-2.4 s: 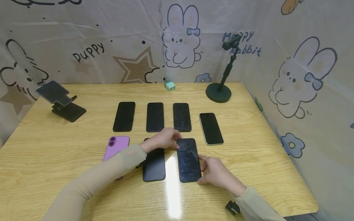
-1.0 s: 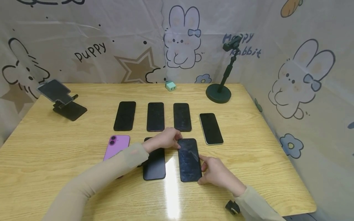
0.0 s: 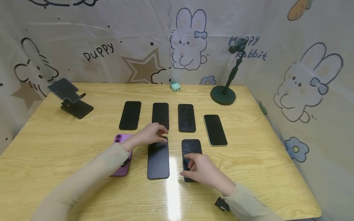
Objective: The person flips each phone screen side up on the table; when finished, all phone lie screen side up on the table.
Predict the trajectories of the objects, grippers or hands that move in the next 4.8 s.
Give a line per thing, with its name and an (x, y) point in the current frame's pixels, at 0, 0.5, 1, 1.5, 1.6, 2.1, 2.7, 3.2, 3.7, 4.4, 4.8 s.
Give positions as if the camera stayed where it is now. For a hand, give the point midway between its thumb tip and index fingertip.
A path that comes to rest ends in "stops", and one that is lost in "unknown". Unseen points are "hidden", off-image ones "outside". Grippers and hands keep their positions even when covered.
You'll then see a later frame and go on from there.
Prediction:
left hand: (167, 137) (152, 144) (152, 144) (153, 144) (153, 144) (153, 145) (153, 144) (155, 144) stops
right hand: (182, 163) (163, 169) (157, 170) (159, 172) (159, 172) (160, 169) (162, 167) (160, 178) stops

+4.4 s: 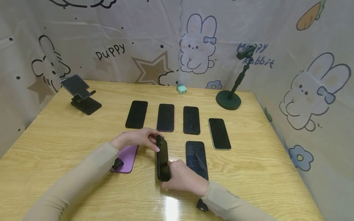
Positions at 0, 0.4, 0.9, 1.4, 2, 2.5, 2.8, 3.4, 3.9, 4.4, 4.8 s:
right hand: (164, 179) (163, 177) (161, 175) (162, 165) (166, 165) (168, 165) (169, 170) (168, 174) (171, 167) stops

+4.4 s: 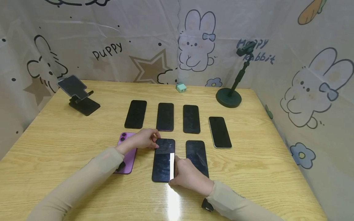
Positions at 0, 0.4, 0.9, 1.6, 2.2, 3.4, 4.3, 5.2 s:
left hand: (159, 142) (159, 142) (152, 140) (128, 135) (126, 135) (125, 137) (125, 137) (129, 134)
right hand: (172, 167) (172, 167) (167, 166) (141, 170) (132, 169) (127, 170) (129, 171) (123, 169)

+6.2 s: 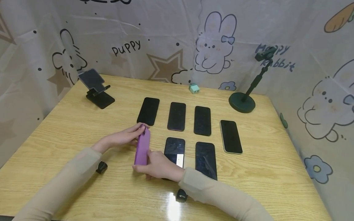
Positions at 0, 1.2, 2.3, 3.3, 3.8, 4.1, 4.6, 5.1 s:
purple smartphone: (142, 147) (140, 146) (137, 149) stops
left hand: (148, 127) (144, 129) (138, 131) (137, 133) stops

